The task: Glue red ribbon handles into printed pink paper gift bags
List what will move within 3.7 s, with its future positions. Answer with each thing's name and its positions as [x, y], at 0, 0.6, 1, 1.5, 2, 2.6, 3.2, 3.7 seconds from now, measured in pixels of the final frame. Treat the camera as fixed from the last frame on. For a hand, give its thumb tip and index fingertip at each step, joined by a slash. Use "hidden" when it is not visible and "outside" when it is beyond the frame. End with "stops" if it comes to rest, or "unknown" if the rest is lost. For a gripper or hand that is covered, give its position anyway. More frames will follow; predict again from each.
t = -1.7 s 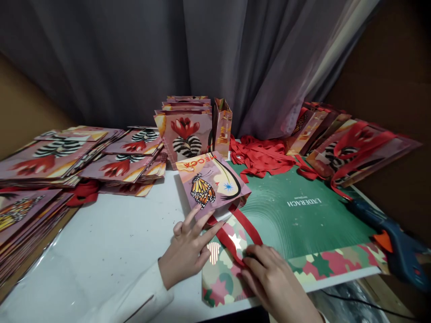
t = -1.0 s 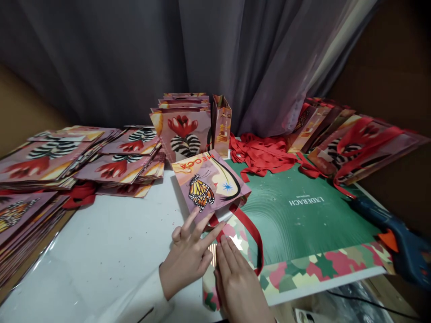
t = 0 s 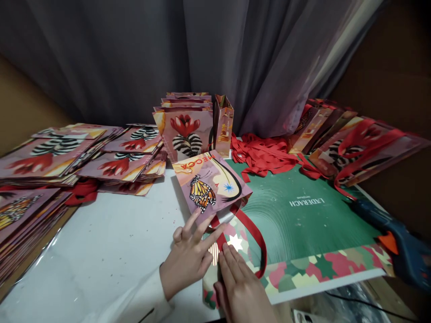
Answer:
red ribbon handle: [262, 266] [233, 273] [234, 274] [242, 278] [245, 277] [248, 278] [248, 279] [249, 275]
right hand: [221, 275]/[218, 253] [242, 250]/[235, 228] [242, 248]/[234, 228] [246, 223]/[238, 211] [244, 225]/[239, 218] [247, 217]/[242, 217] [239, 217]/[241, 221] [261, 200]/[258, 195]

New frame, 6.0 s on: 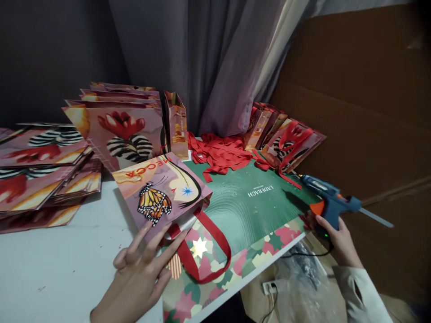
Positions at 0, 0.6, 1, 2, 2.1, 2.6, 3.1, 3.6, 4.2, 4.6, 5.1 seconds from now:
blue hot glue gun: [331, 199] [299, 205] [289, 214] [322, 210] [324, 211] [315, 198] [312, 201] [312, 195] stops
right hand: [315, 217]/[321, 212] [295, 225]/[294, 219] [286, 235]/[292, 237] [315, 219]/[308, 208] [318, 221]/[312, 210] [313, 204]/[305, 202] [311, 207]/[314, 213] [300, 206]/[291, 198] [300, 207]/[292, 202] [299, 206]/[291, 198] [298, 207]/[289, 199]

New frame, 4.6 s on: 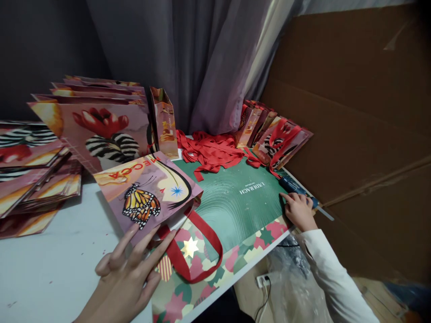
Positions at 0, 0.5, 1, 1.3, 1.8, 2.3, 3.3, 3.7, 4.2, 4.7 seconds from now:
right hand: [289, 202]/[281, 194] [288, 203]/[280, 196] [288, 203]/[279, 198] [287, 205]/[280, 202] [287, 211]/[279, 206] [287, 204]/[284, 201] [288, 204]/[285, 199] [286, 213]/[281, 209] [314, 201]/[293, 202] [332, 210]/[308, 199]

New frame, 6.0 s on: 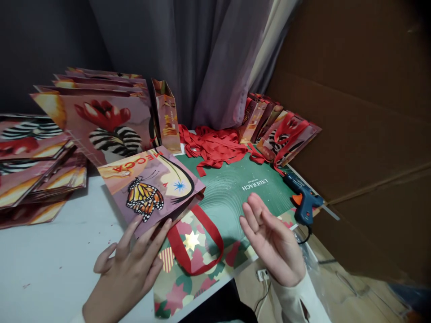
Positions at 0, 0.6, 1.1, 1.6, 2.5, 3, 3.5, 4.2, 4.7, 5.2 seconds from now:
left hand: [157, 252]/[172, 226] [227, 275]/[228, 233] [321, 271]/[318, 264] [375, 318]/[370, 275] [294, 253]/[299, 259] [289, 255]/[300, 258] [290, 255]/[298, 260] [291, 256]/[301, 254] [309, 264]/[316, 272] [306, 262]/[315, 273]
right hand: [265, 212]/[256, 198] [293, 211]/[287, 197] [369, 235]/[349, 208] [337, 280]/[303, 244] [383, 291]/[309, 237] [381, 296]/[301, 240] [368, 276]/[297, 238] [331, 247]/[341, 248] [342, 257]/[336, 252] [339, 256]/[333, 250]

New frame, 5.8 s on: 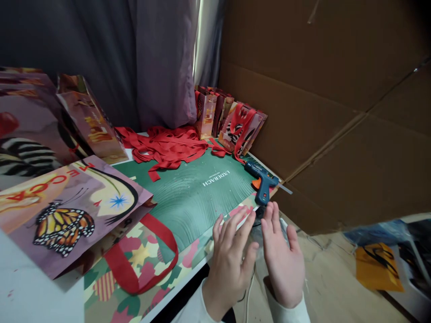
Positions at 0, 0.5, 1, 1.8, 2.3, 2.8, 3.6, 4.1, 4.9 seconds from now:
pink butterfly paper gift bag: [77, 214] [77, 214] [77, 214] [77, 214] [57, 223] [54, 219] [49, 221] [56, 219] [53, 220]
red ribbon handle: [154, 284] [154, 284] [154, 284] [154, 284] [154, 284] [154, 284] [154, 284] [151, 284] [145, 288]
left hand: [253, 241]/[256, 214] [261, 261]/[264, 231] [236, 220]/[253, 211] [149, 266]/[156, 239] [115, 272]/[120, 244] [66, 286]/[85, 250] [64, 316]/[101, 265] [65, 316]/[100, 262] [78, 307]/[100, 261]
right hand: [288, 223]/[274, 205] [288, 224]/[272, 204] [242, 273]/[229, 225] [226, 216]/[200, 214] [127, 217]/[110, 217] [113, 219]/[99, 214] [111, 211]/[97, 209] [137, 259]/[126, 244] [128, 256]/[109, 245]

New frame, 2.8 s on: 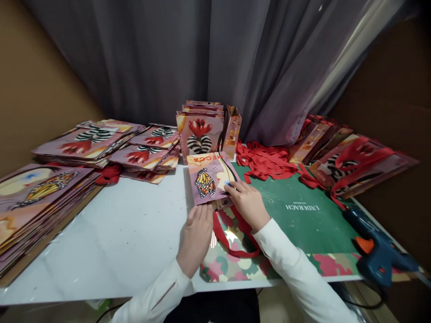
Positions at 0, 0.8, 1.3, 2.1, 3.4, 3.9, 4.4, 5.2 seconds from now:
red ribbon handle: [245, 255] [245, 255] [239, 257] [235, 256] [244, 260] stops
blue hot glue gun: [377, 243] [377, 243] [377, 243] [377, 243] [381, 246] outside [304, 243] [238, 216]
left hand: [204, 219]/[211, 204] [198, 234]/[219, 219] [199, 234]/[221, 217] [203, 235]/[220, 216] unknown
right hand: [229, 195]/[224, 187] [232, 189]/[226, 184] [235, 231]/[230, 215] [231, 225]/[224, 210] [366, 248]/[379, 257] [389, 277]/[383, 264] [301, 243]/[303, 233] [258, 229]/[251, 221]

